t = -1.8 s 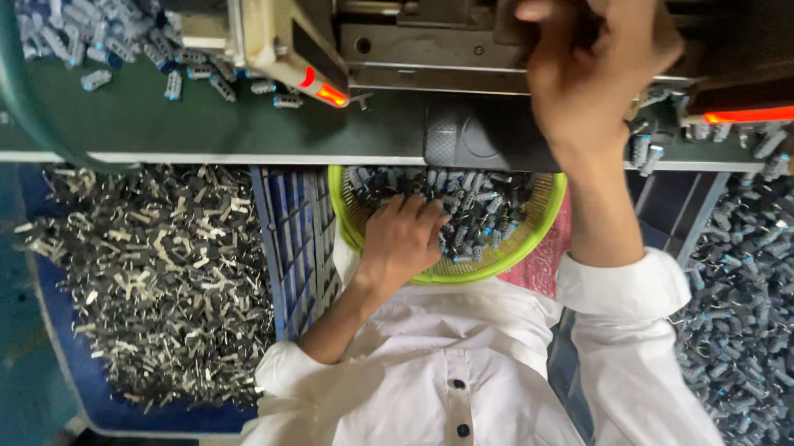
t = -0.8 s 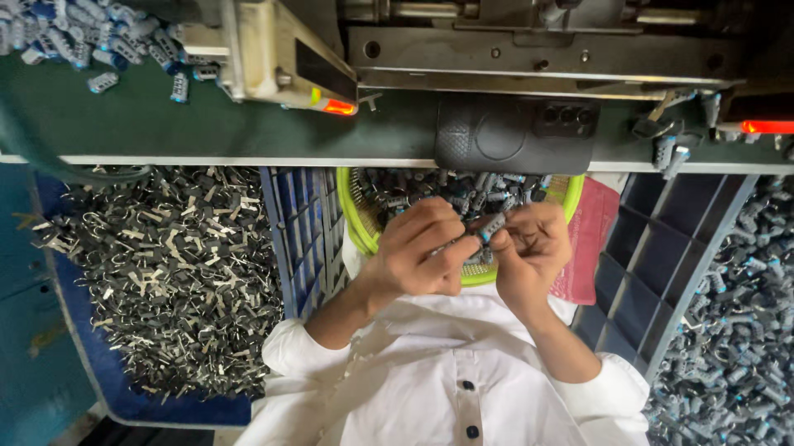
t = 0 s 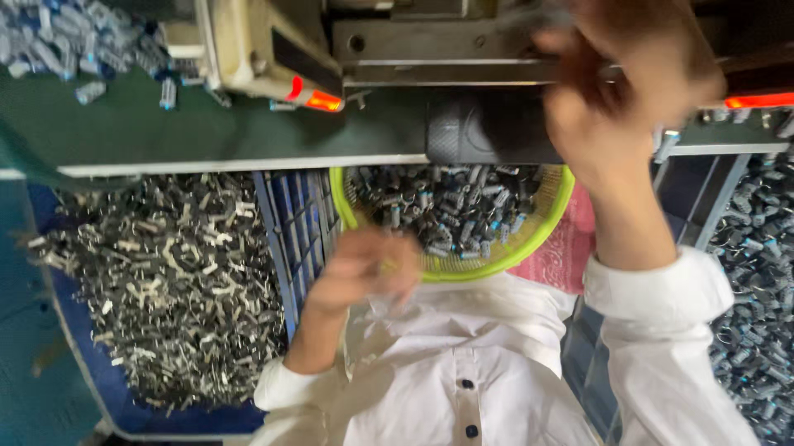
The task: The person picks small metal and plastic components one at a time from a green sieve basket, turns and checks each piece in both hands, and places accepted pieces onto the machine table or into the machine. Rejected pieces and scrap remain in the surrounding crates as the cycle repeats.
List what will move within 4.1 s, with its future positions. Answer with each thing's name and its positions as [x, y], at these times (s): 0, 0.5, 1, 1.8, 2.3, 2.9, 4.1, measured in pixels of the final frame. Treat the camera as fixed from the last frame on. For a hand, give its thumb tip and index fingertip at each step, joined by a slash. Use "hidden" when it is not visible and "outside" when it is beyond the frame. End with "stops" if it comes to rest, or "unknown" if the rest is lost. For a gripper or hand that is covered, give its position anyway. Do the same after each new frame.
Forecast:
grey and blue plastic component: hidden hidden hidden [472, 233] [496, 237] [565, 137] outside
black and metal clip: hidden hidden hidden [449, 233] [458, 266] [406, 235] hidden
left hand: [416, 283]/[413, 266] [465, 222]/[459, 215] [466, 231]/[461, 203] [462, 239]/[463, 223] [477, 267]/[472, 257] [406, 233]/[413, 225] [441, 241]/[448, 221]
right hand: [576, 27]/[569, 23] [584, 22]/[547, 14] [512, 229]/[495, 199] [495, 233]/[498, 228] [491, 236]/[519, 231] [547, 148]/[588, 126] [490, 219]/[495, 211]

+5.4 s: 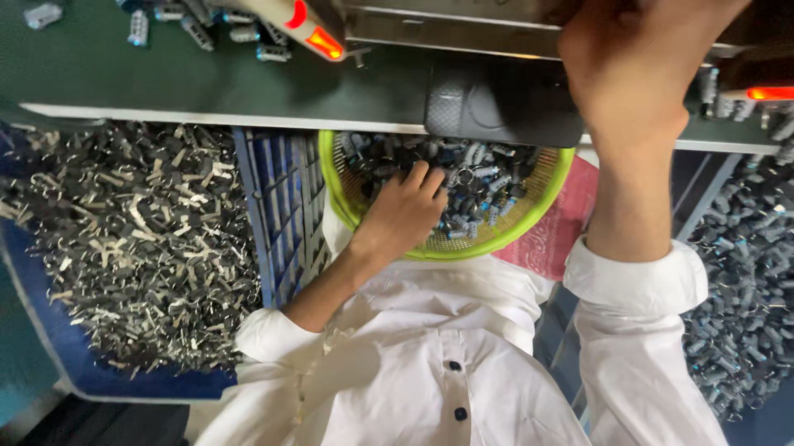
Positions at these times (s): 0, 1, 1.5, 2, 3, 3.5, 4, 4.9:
grey and blue plastic component: hidden [484, 213] [633, 33] hidden hidden hidden hidden hidden
black and metal clip: hidden [439, 232] [413, 211] hidden hidden hidden hidden hidden
left hand: [424, 214]/[428, 201] [455, 237]/[453, 226] [399, 206]/[413, 209] [412, 228]/[432, 241] [325, 252]/[332, 223] [482, 218]/[472, 205] [478, 201]/[473, 199] [459, 218]/[455, 210]
right hand: [623, 24]/outside [487, 203]/[513, 203] [601, 75]/[685, 42] [611, 18]/[613, 11] [469, 206]/[479, 194] unknown

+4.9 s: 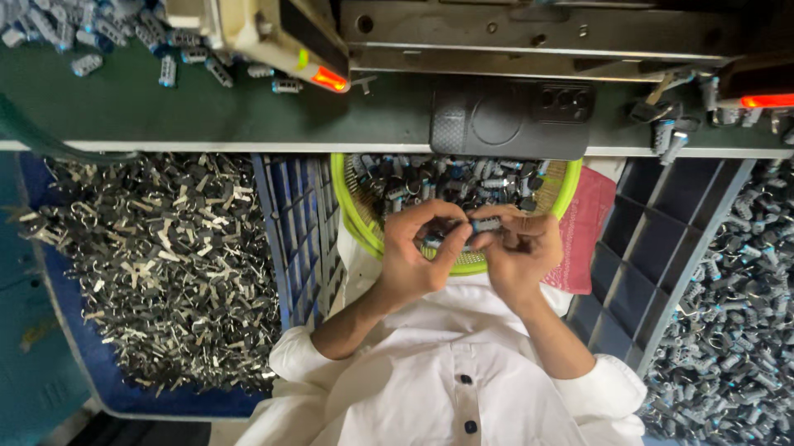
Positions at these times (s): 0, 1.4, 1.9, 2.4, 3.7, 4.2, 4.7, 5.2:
right hand: [482, 230]/[515, 223] [421, 213]/[419, 191] [442, 213]/[438, 199] [436, 229]/[443, 220] [455, 200]/[455, 186] [441, 213]/[439, 184] [461, 219]/[457, 207] [470, 220]/[483, 206]

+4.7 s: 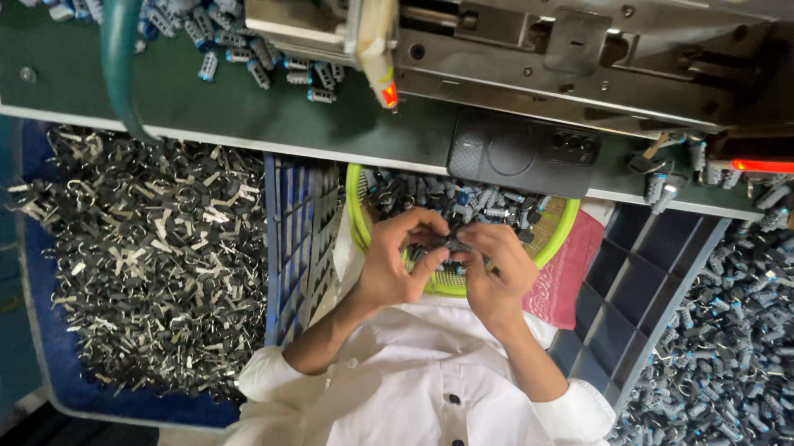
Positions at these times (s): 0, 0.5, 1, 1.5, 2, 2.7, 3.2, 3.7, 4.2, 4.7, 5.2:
grey and blue plastic component: [458, 245] [472, 246] [500, 234] [601, 21] [579, 40] [579, 40] hidden hidden hidden hidden hidden
grey and blue plastic component: hidden hidden hidden hidden hidden [480, 244] [497, 231] [583, 42] [585, 46] [585, 46] hidden
grey and blue plastic component: hidden hidden hidden hidden hidden hidden hidden hidden [465, 254] [474, 246] [627, 91]
black and metal clip: [435, 243] [450, 242] [441, 261] hidden hidden hidden hidden hidden hidden hidden hidden
left hand: [446, 254]/[442, 232] [454, 259]/[442, 252] [449, 267]/[438, 267] [278, 210]/[311, 209] [433, 210]/[431, 204] [457, 258]/[465, 244] [436, 248]/[437, 240] [407, 259]/[419, 268] [450, 265]/[443, 253] [459, 264]/[454, 251] [425, 269]/[425, 261]
right hand: [470, 250]/[470, 237] [477, 251]/[492, 240] [495, 235]/[516, 227] [627, 37]/[636, 6] [629, 86]/[612, 72] [484, 245]/[494, 235] [490, 232]/[519, 220] [602, 34]/[605, 35] [471, 244]/[471, 228] [475, 245]/[499, 236] [609, 97]/[649, 100]

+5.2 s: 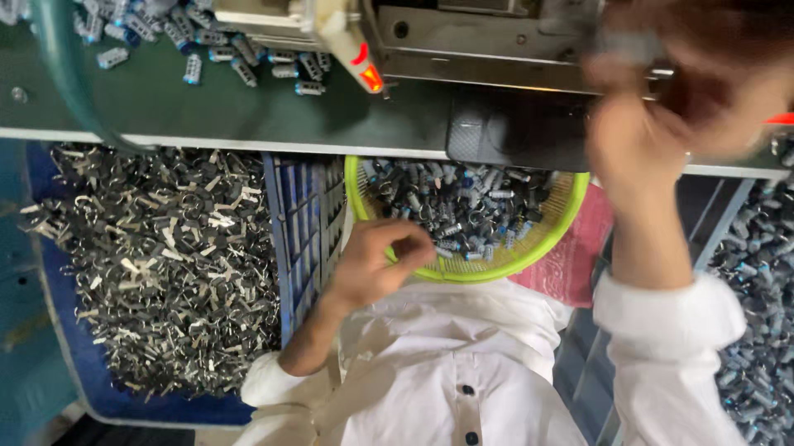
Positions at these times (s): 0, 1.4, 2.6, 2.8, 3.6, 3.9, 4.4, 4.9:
grey and blue plastic component: hidden [448, 232] outside outside hidden hidden hidden hidden
grey and blue plastic component: hidden hidden hidden hidden [472, 230] [468, 245] outside outside
left hand: [429, 255]/[429, 248] [429, 236]/[431, 221] [408, 277]/[429, 270] [404, 257]/[430, 258] [438, 234]/[452, 228] [225, 408]/[214, 388] [434, 210]/[428, 199] [430, 205]/[427, 202]
right hand: [608, 56]/[651, 55] [466, 232]/[461, 219] outside [628, 6]/[610, 12] [476, 234]/[497, 224] [468, 250]/[480, 227] outside [569, 123]/[569, 105]

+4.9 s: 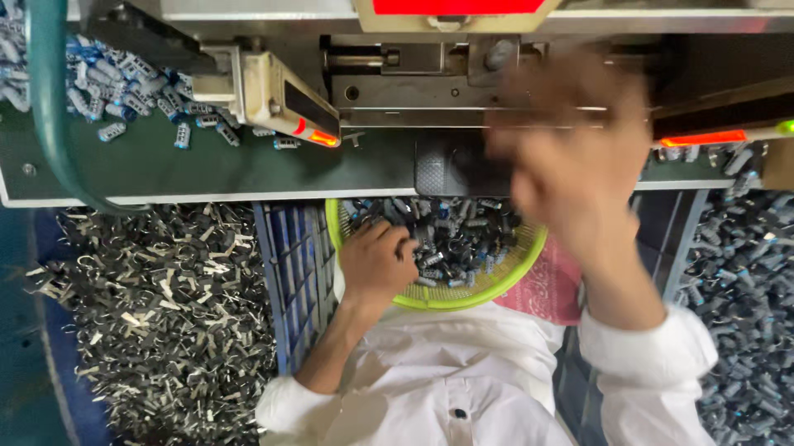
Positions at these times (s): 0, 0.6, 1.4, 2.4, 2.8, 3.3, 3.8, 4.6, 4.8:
grey and blue plastic component: hidden hidden hidden [453, 265] [473, 251] [489, 174] [515, 54] hidden hidden
grey and blue plastic component: hidden hidden hidden hidden hidden hidden [414, 249] [477, 249] [554, 171]
black and metal clip: hidden hidden hidden hidden hidden hidden hidden [416, 350] [401, 252]
left hand: [411, 239]/[407, 237] [449, 275]/[445, 266] [397, 304]/[414, 314] [410, 284]/[421, 273] [178, 318]/[222, 347] [386, 222]/[374, 210] [403, 257]/[397, 248] [417, 312]/[418, 302] [409, 269]/[407, 257]
right hand: [511, 158]/[504, 145] [469, 257]/[489, 252] [538, 52]/[534, 46] [454, 270]/[471, 258] [472, 258]/[490, 236] [542, 57]/[526, 56] [429, 277]/[440, 246] [474, 249]/[488, 229] [540, 164]/[572, 173]

